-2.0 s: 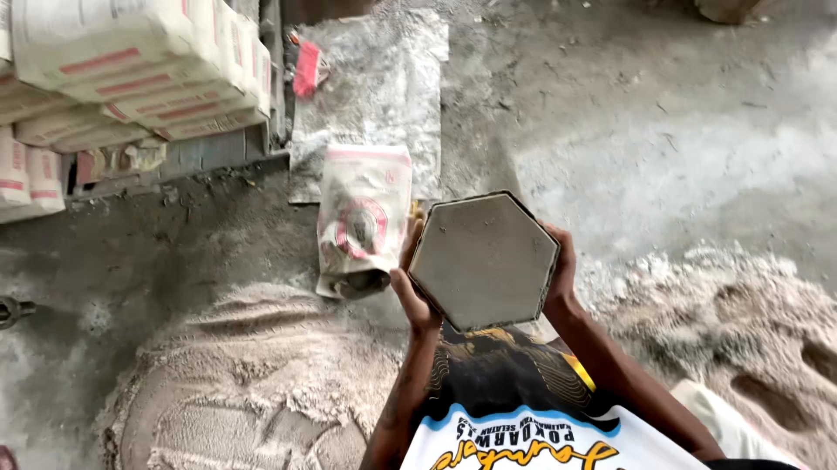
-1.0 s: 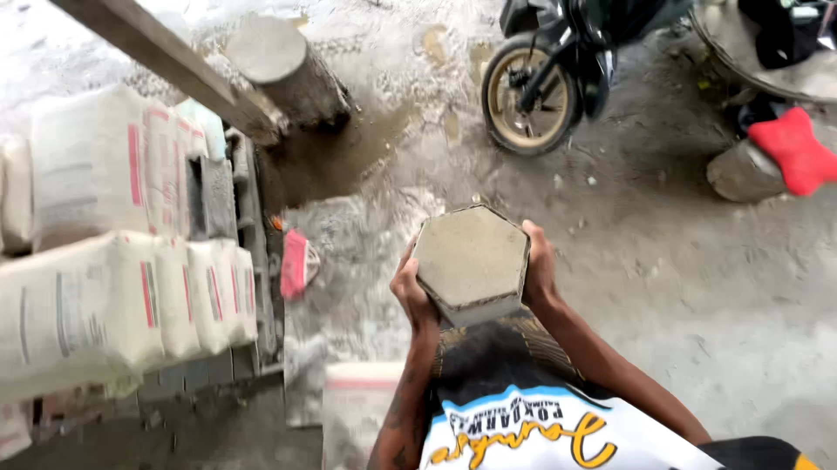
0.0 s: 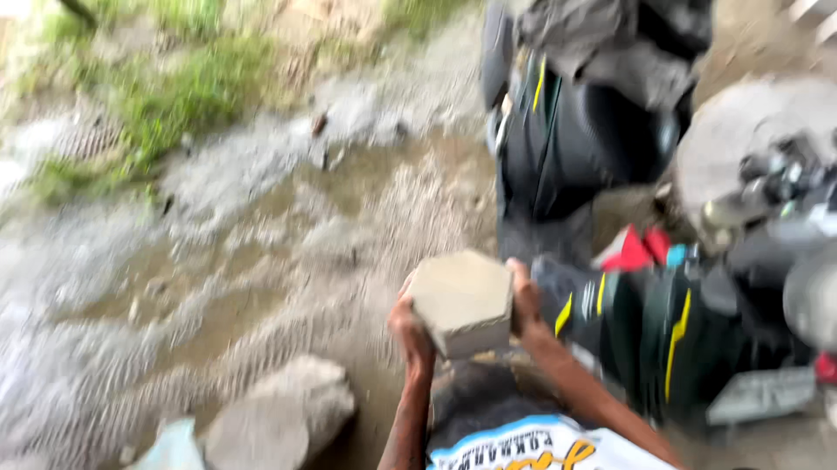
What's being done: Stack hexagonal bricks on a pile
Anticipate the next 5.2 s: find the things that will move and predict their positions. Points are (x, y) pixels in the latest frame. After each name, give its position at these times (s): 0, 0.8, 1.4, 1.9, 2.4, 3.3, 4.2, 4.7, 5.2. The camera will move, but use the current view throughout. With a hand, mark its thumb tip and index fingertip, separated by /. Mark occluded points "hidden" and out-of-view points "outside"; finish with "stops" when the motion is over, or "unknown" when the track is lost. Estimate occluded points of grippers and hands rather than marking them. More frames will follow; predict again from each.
gray hexagonal concrete brick: (460, 302) outside outside outside outside outside outside outside outside
left hand: (417, 292)/(424, 272) outside outside outside outside outside outside outside outside
right hand: (512, 260)/(504, 276) outside outside outside outside outside outside outside outside

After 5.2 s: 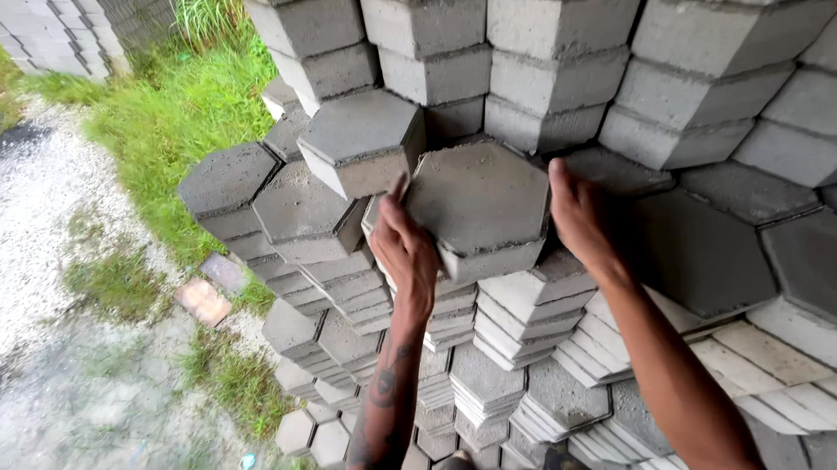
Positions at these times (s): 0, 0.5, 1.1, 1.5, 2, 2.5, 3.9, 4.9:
gray hexagonal concrete brick: (477, 206) (476, 171) (477, 144) (477, 147) (478, 152) (474, 145) (472, 164) hidden
left hand: (386, 207)/(403, 176) (490, 224)/(427, 200) (488, 206)/(430, 176) (487, 205)/(427, 185) (425, 191)/(358, 175) (380, 170)/(305, 158) (492, 239)/(457, 204) outside
right hand: (549, 157)/(545, 181) (508, 223)/(551, 253) (506, 186)/(549, 205) (507, 193)/(546, 210) (474, 208)/(542, 163) (451, 203)/(516, 138) (498, 234)/(534, 189) outside

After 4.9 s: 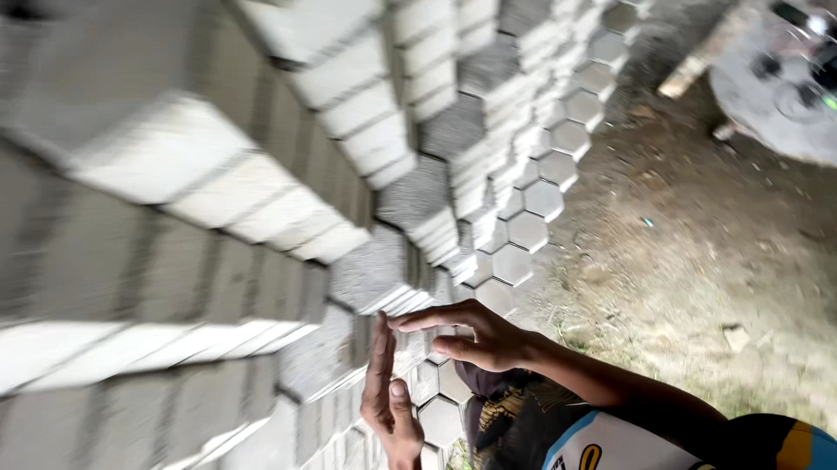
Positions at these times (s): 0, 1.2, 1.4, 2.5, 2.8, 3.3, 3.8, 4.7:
left hand: (397, 386)/(381, 334) outside outside outside outside outside outside outside
right hand: (433, 346)/(396, 327) outside outside outside outside outside outside outside

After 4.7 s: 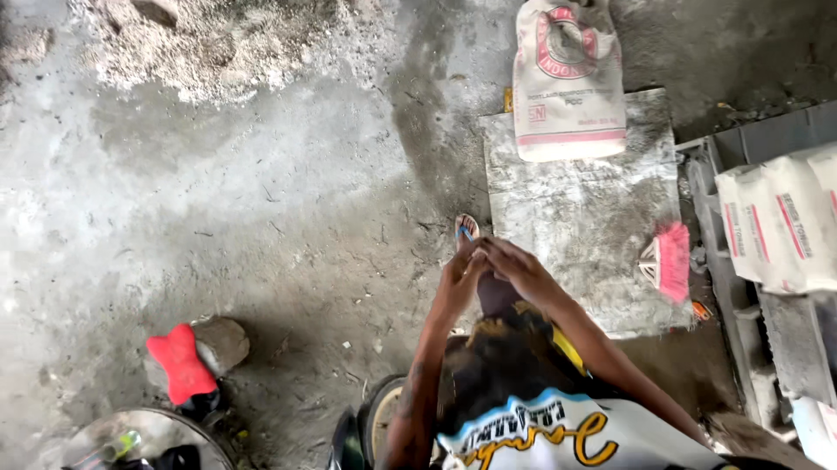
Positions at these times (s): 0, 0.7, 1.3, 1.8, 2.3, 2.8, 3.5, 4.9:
left hand: (485, 260)/(485, 245) outside outside outside outside outside outside outside
right hand: (487, 256)/(482, 245) outside outside outside outside outside outside outside

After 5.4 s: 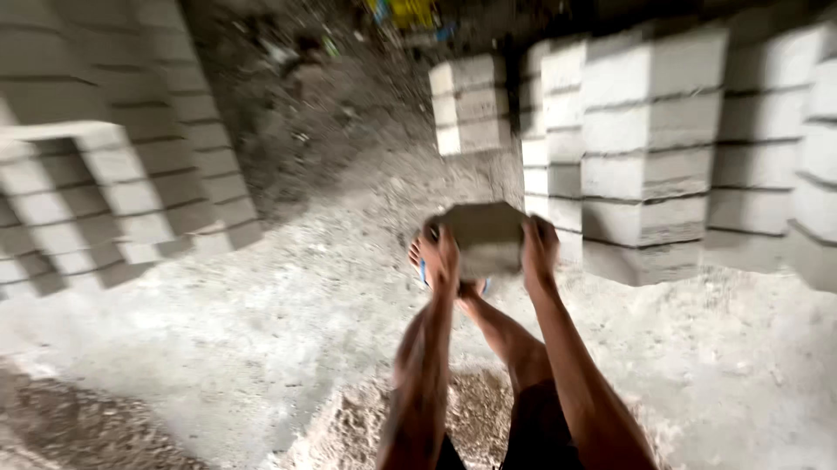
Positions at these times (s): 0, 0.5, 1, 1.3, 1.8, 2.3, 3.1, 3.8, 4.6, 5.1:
gray hexagonal concrete brick: (487, 239) (546, 425) outside outside outside outside outside outside outside outside
left hand: (448, 223)/(443, 218) outside/(423, 466) outside outside outside outside outside outside outside outside
right hand: (526, 220)/(532, 216) (597, 436)/(607, 368) outside outside outside outside outside outside outside outside

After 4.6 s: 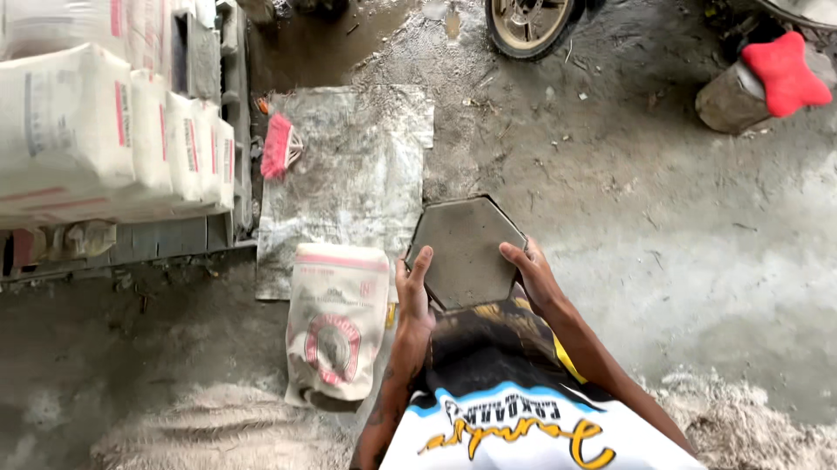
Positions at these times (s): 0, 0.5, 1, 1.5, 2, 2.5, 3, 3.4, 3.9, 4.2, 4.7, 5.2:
gray hexagonal concrete brick: (466, 252) (452, 12) outside outside outside outside outside outside outside outside outside outside
left hand: (424, 253)/(409, 255) (415, 2)/(409, 26) outside outside outside outside outside outside outside outside outside outside
right hand: (514, 249)/(515, 242) outside/(487, 2) outside outside outside outside outside outside outside outside outside outside

